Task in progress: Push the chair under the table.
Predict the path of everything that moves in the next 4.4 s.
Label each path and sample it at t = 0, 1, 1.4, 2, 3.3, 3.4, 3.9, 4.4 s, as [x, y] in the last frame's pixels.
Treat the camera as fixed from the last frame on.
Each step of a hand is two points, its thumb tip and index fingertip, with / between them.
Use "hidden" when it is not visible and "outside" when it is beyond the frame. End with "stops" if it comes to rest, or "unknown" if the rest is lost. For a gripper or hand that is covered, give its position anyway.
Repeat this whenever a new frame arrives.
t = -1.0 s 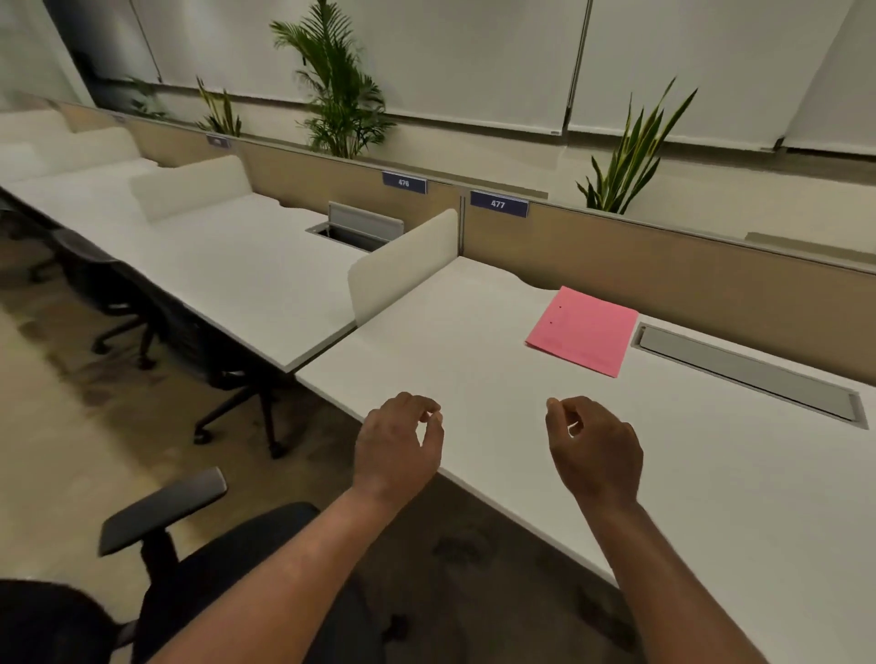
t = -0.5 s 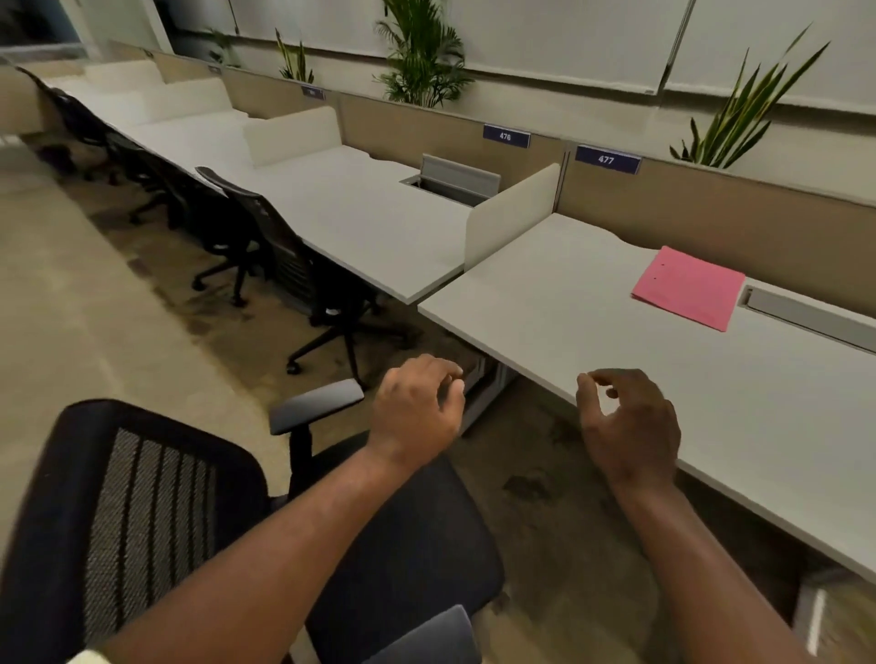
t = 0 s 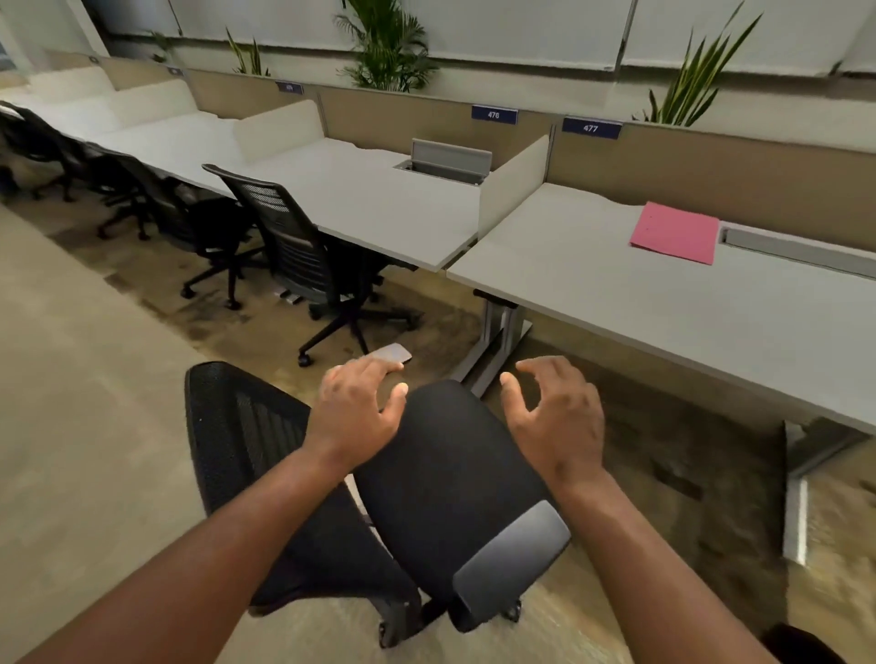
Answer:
black office chair with mesh back: [404, 507] [404, 507] [400, 481] [432, 482] [579, 427] [584, 420] [609, 397] [609, 388]
left hand: [394, 392]/[393, 372] [199, 419]/[245, 377] [225, 401]/[251, 409] [278, 401]/[284, 412] [565, 364]/[535, 381] [576, 354]/[546, 371] [612, 303]/[586, 323] [624, 293]/[599, 305]
right hand: [506, 383]/[516, 374] [215, 468]/[288, 447] [238, 460]/[261, 505] [320, 481]/[310, 517] [646, 400]/[655, 430] [656, 386]/[665, 415] [684, 326]/[692, 351] [690, 309]/[693, 331]

